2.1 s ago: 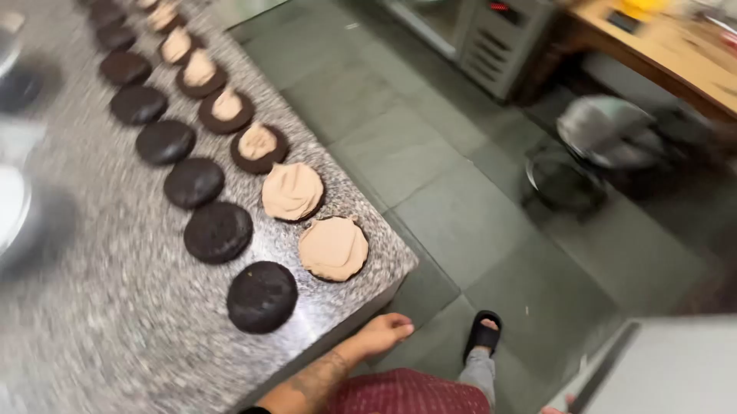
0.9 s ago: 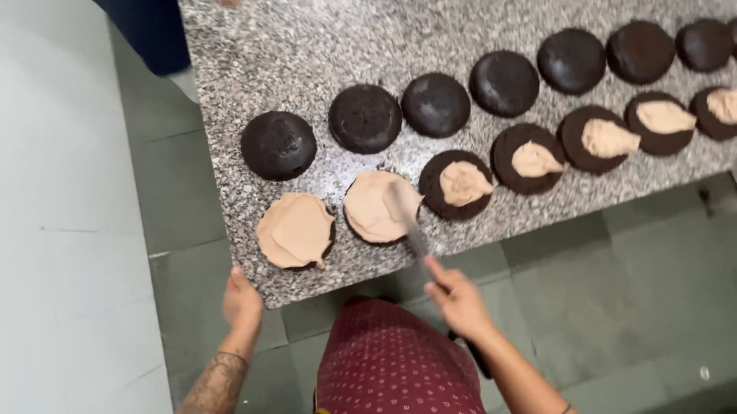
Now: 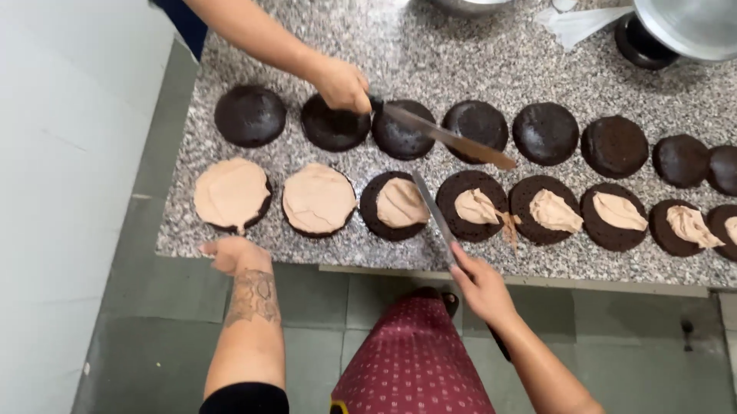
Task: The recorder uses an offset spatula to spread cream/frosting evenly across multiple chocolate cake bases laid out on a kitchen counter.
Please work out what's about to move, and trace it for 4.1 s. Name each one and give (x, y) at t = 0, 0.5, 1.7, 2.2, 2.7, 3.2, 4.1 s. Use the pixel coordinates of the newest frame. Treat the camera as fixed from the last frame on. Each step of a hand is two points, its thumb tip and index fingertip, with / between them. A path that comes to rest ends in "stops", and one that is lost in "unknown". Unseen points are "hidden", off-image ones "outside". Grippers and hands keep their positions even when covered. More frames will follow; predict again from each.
metal icing spatula with black handle: (450, 241) (434, 279) (587, 327) (496, 259) (471, 273) (449, 239) (429, 230)
left hand: (201, 251)/(225, 262) (204, 250)/(223, 260) (190, 244)/(218, 245) (187, 228)/(219, 233) (184, 235)/(218, 240) (179, 246)/(216, 250) unknown
right hand: (454, 269)/(453, 243) (445, 310)/(444, 278) (569, 370)/(580, 340) (521, 318)/(537, 286) (500, 296)/(513, 263) (472, 263)/(479, 231) (445, 253)/(443, 222)

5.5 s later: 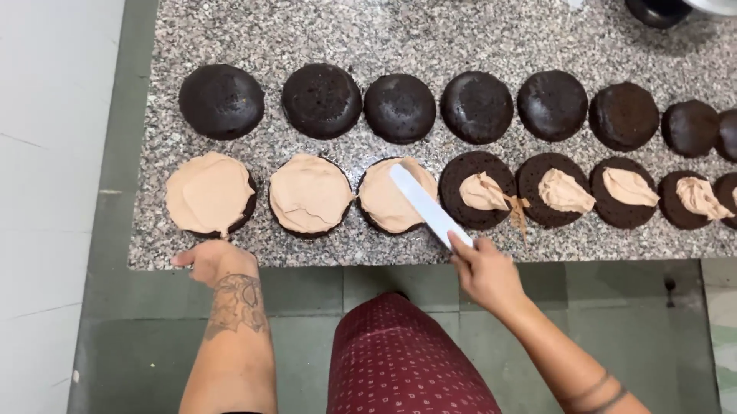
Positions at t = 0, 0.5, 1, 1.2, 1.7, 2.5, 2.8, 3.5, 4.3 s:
metal icing spatula with black handle: (451, 233) (494, 268) (517, 302) (517, 293) (523, 290) (501, 272) (532, 259) (552, 176) (524, 243)
right hand: (457, 264)/(447, 237) (502, 301)/(496, 275) (525, 304)/(510, 296) (523, 292)/(508, 291) (527, 306)/(525, 288) (498, 300)/(502, 269) (527, 288)/(526, 273) (527, 203)/(539, 193) (516, 267)/(531, 236)

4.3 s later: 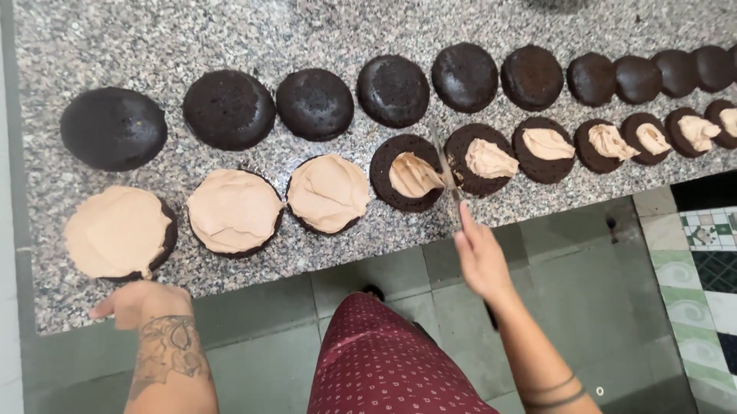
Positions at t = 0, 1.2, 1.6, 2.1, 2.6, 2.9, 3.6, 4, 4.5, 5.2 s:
metal icing spatula with black handle: (461, 213) (458, 217) (508, 209) (533, 213) (515, 197) (535, 191) (553, 163) (511, 153) (522, 169) (517, 209)
left hand: (89, 317)/(135, 299) (100, 319)/(139, 302) (93, 302)/(134, 291) (91, 307)/(124, 288) (269, 335)/(279, 337) (350, 311)/(356, 309) (351, 297)/(353, 296) (364, 309)/(369, 309) (360, 304)/(363, 305) (352, 304)/(355, 307)
right hand: (458, 237)/(466, 205) (467, 242)/(453, 218) (507, 238)/(506, 210) (526, 229)/(525, 207) (517, 217)/(516, 195) (553, 214)/(537, 190) (555, 185)/(543, 165) (521, 172)/(507, 152) (532, 188)/(519, 170) (530, 228)/(517, 204)

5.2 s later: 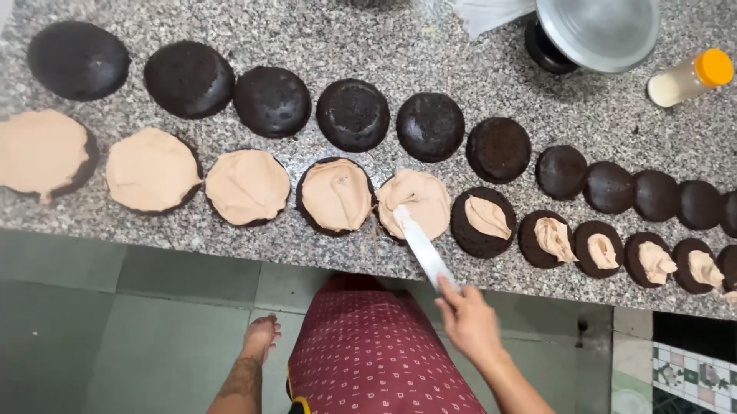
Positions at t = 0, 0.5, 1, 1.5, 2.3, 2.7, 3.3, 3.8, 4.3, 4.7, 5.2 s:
metal icing spatula with black handle: (441, 277) (456, 257) (383, 234) (382, 224) (379, 236) (375, 224) (300, 210) (163, 201) (162, 213) (89, 154) (72, 128)
left hand: (273, 315)/(277, 320) (279, 314)/(284, 317) (285, 315)/(291, 311) (255, 341)/(262, 348) (264, 324)/(269, 328) (263, 317)/(269, 319) (248, 328)/(255, 332) (208, 401)/(207, 403) (61, 319)/(76, 314) (123, 337)/(134, 331) (91, 348)/(106, 342)
right hand: (447, 302)/(443, 272) (459, 291)/(461, 263) (385, 258)/(381, 232) (388, 251)/(387, 226) (385, 264)/(381, 238) (383, 245)/(373, 222) (307, 231)/(304, 203) (181, 219)/(154, 193) (166, 232)/(179, 211) (103, 174)/(89, 153) (87, 151)/(80, 127)

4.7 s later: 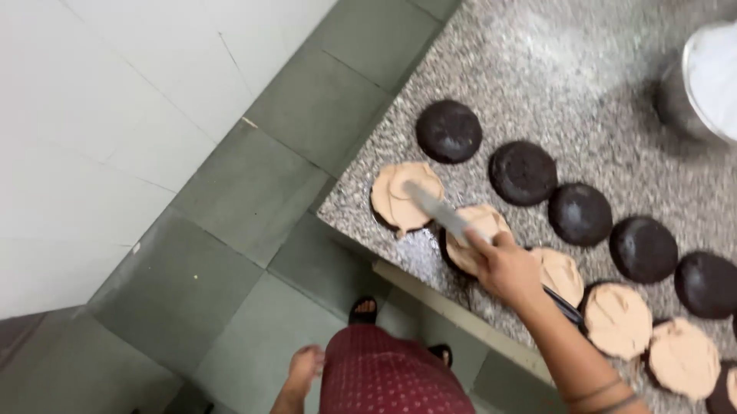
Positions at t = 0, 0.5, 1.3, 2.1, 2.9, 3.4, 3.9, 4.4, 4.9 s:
metal icing spatula with black handle: (469, 233) (463, 206) (445, 235) (629, 410) (639, 408) outside outside outside outside
left hand: (317, 340)/(322, 336) (293, 337)/(299, 335) (287, 335)/(291, 336) (363, 357)/(366, 355) (379, 364)/(381, 366) (402, 368)/(402, 368) (450, 413)/(447, 410) outside (496, 391)/(496, 392)
right hand: (474, 255)/(467, 231) (469, 230)/(465, 207) (450, 258)/(451, 239) outside/(625, 409) outside/(629, 405) outside outside outside outside

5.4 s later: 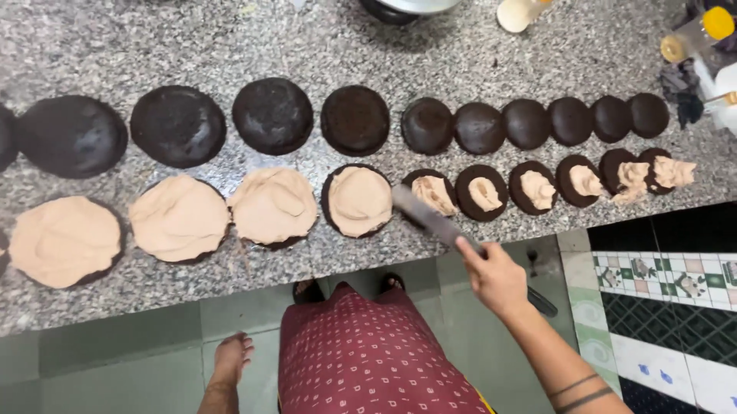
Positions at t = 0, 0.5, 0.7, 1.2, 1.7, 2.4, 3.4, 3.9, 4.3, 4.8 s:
metal icing spatula with black handle: (461, 240) (474, 235) (468, 237) (463, 241) (441, 228) (397, 241) (397, 236) (410, 251) (417, 262) (528, 231)
left hand: (243, 329)/(249, 331) (310, 307)/(314, 306) (297, 310)/(300, 308) (292, 314)/(296, 316) (281, 308)/(285, 312) (281, 307)/(287, 303) (258, 315)/(265, 312) (255, 324)/(260, 328) (266, 319)/(271, 321) (320, 314)/(324, 314)
right hand: (462, 265)/(452, 242) (471, 260)/(465, 240) (484, 255)/(467, 234) (464, 261)/(458, 238) (453, 254)/(452, 230) (405, 272)/(398, 247) (406, 258)/(389, 236) (412, 274)/(404, 251) (431, 286)/(427, 261) (528, 257)/(523, 233)

